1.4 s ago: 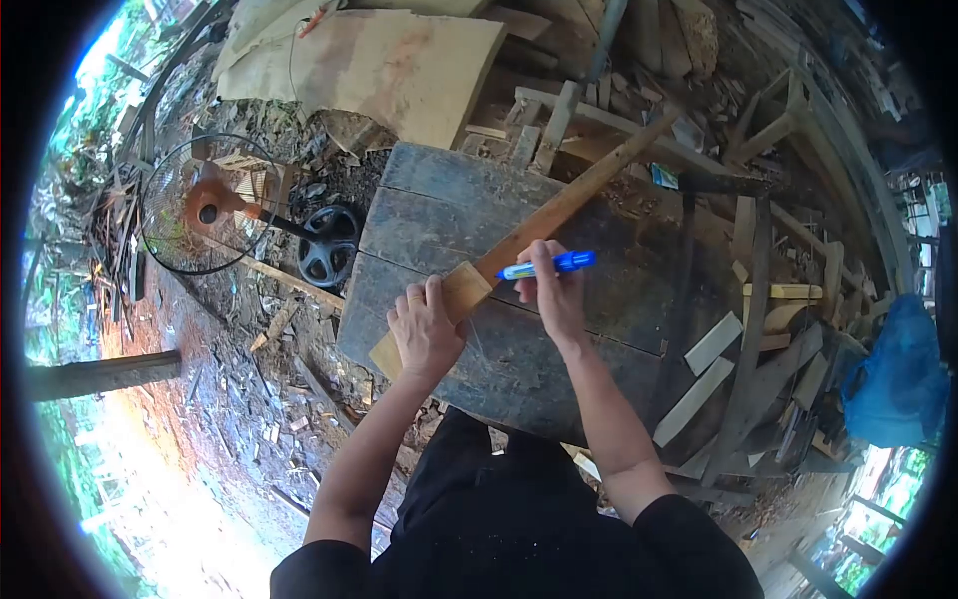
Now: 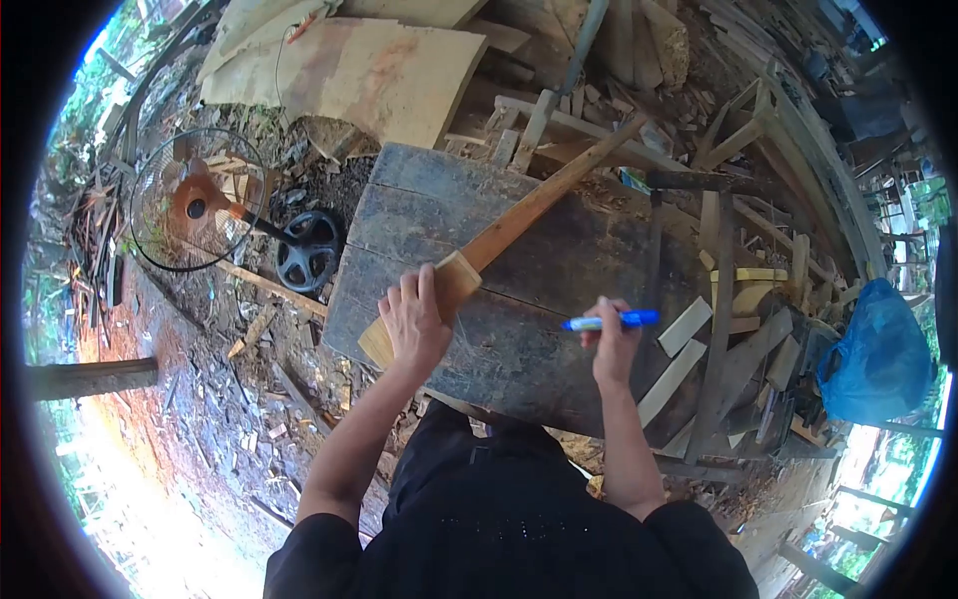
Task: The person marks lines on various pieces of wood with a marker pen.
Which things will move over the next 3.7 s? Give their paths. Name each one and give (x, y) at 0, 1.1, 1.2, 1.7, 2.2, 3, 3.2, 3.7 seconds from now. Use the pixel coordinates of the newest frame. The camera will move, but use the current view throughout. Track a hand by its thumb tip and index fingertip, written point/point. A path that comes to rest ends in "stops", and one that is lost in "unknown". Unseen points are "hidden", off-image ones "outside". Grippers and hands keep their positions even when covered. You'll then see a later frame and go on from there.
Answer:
blue marker pen: (609, 320) (568, 484) (550, 493) (476, 588) (456, 593) (743, 469) (775, 452) (758, 390)
short light wooden block: (419, 310) (548, 342) stops
small blue marker cap: (650, 317) (554, 481) (545, 493) (443, 540) (426, 575) hidden hidden hidden
left hand: (450, 311)/(432, 268) (558, 483)/(555, 475) (546, 499)/(538, 489) (434, 541)/(444, 539) (424, 579)/(427, 572) (500, 482)/(495, 492) (469, 453)/(468, 466) (597, 559)/(596, 531)
right hand: (605, 299)/(598, 316) (565, 496)/(556, 475) (544, 504)/(544, 480) (487, 589)/(489, 584) outside/(463, 598) (721, 479)/(716, 472) (766, 460)/(763, 460) (756, 396)/(758, 394)

